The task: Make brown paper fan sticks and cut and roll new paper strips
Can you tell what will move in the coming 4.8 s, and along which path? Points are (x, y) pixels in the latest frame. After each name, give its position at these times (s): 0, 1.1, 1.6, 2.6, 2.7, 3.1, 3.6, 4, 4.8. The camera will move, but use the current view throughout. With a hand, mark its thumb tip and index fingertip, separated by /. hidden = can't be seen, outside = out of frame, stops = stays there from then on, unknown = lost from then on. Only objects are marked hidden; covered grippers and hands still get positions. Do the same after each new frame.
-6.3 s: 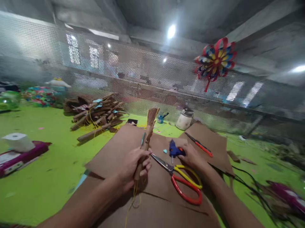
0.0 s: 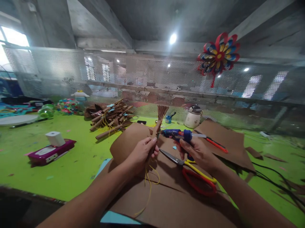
brown paper fan stick with blue star: (155, 132) (155, 132) (151, 132) (169, 137) stops
blue hot glue gun: (180, 136) (178, 137) (182, 138) (184, 148) stops
small pleated brown paper leaf: hidden hidden hidden (181, 137) (180, 137) (176, 138) (181, 138) (182, 141) (176, 146)
left hand: (158, 139)/(158, 147) (159, 138)/(157, 146) (153, 136)/(155, 140) (167, 147)/(164, 155) (166, 148)/(163, 156) (164, 145)/(161, 154) (165, 146)/(164, 151) (166, 148)/(165, 150) (165, 147)/(163, 155)
right hand: (180, 141)/(181, 151) (180, 144)/(180, 153) (179, 144)/(180, 142) (180, 141)/(178, 138) (179, 142)/(176, 139) (174, 148)/(171, 145) (174, 144)/(175, 139) (175, 144)/(175, 141) (173, 146)/(170, 145)

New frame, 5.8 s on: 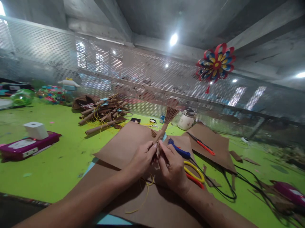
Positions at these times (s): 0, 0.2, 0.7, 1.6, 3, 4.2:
brown paper fan stick with blue star: (161, 134) (161, 134) (161, 134) (160, 133) (165, 139) (174, 153)
small pleated brown paper leaf: (153, 133) hidden hidden hidden (177, 141) hidden
small pleated brown paper leaf: (158, 150) (158, 150) (159, 150) (158, 148) (157, 132) (164, 141)
left hand: (159, 144)/(158, 153) (160, 145)/(158, 154) (160, 145)/(158, 154) (160, 144)/(158, 153) (162, 143)/(165, 154) (174, 162)/(174, 164)
right hand: (162, 156)/(159, 141) (162, 156)/(159, 141) (163, 157)/(159, 142) (164, 156)/(161, 139) (183, 133)/(174, 138) (180, 144)/(177, 145)

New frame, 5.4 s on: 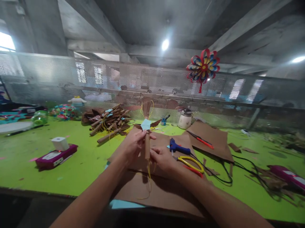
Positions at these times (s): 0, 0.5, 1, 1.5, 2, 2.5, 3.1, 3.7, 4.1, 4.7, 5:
brown paper fan stick with blue star: (146, 127) (148, 127) (145, 128) (155, 132) (155, 131) (154, 129) (155, 130) (158, 134) (162, 133) (157, 129) (151, 128)
small pleated brown paper leaf: (155, 124) (157, 126) (155, 126) (166, 134) (164, 134) hidden hidden hidden hidden (148, 126) (142, 127)
small pleated brown paper leaf: (138, 126) (138, 126) (136, 126) (146, 125) (144, 125) (143, 124) (143, 125) (150, 128) (164, 144) (162, 139) (158, 136)
left hand: (148, 133)/(151, 134) (151, 133)/(151, 136) (149, 133)/(149, 135) (156, 138)/(155, 141) (155, 137)/(155, 139) (154, 135)/(154, 140) (154, 136)/(154, 139) (155, 141)/(156, 140) (154, 143)/(156, 136) (151, 142)/(152, 141) (149, 141)/(149, 141)
right hand: (147, 152)/(149, 161) (148, 164)/(145, 171) (146, 169)/(151, 178) (178, 113)/(177, 116) (170, 128)/(169, 126) (164, 133)/(164, 134) (162, 135)/(163, 138) (189, 120)/(190, 113) (188, 113)/(192, 124) (179, 123)/(178, 132) (169, 132)/(169, 140)

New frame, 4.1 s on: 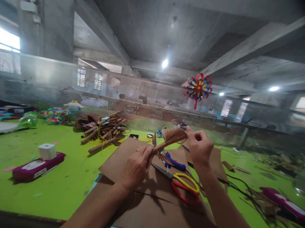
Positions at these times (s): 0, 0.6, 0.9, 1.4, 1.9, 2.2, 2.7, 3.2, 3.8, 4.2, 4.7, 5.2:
brown paper fan stick with blue star: (161, 146) (155, 141) (150, 139) (146, 140) (147, 140) (147, 141) (150, 144) (153, 146) (149, 141) (145, 138) (150, 138) (146, 139)
small pleated brown paper leaf: hidden (147, 137) (140, 138) (138, 136) (139, 137) (140, 138) (151, 141) (164, 145) (159, 140) (155, 135) (159, 136) (157, 137)
small pleated brown paper leaf: (162, 158) (160, 152) (156, 149) (152, 148) (150, 146) (148, 144) (146, 141) (142, 139) (139, 140) (136, 138) (140, 136) (139, 136)
left hand: (152, 156)/(154, 148) (149, 154)/(149, 154) (146, 153)/(146, 154) (144, 152)/(145, 152) (148, 154)/(148, 154) (149, 153)/(148, 155) (154, 152)/(151, 158) (151, 152)/(154, 163) (153, 148)/(156, 154) (151, 145)/(153, 147) (144, 142)/(147, 144) (149, 144)/(147, 142)
right hand: (187, 128)/(190, 139) (178, 137)/(177, 146) (167, 146)/(168, 153) (155, 155)/(154, 159) (153, 157)/(151, 160) (152, 157)/(149, 157) (173, 144)/(168, 148) (162, 148)/(156, 148) (159, 159)/(156, 148) (150, 163)/(145, 153) (148, 163)/(145, 171) (142, 169)/(143, 178)

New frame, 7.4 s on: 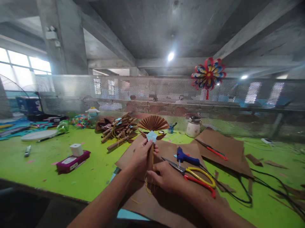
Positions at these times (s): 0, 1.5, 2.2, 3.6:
brown paper fan stick with blue star: (152, 137) (162, 131) stops
small pleated brown paper leaf: (143, 134) (152, 126) stops
left hand: (154, 140)/(155, 142) (158, 146)/(159, 149) (158, 149)/(160, 150) (159, 149)/(158, 155)
right hand: (150, 174)/(157, 181) (156, 156)/(155, 161) (157, 157)/(154, 161) (158, 155)/(159, 161)

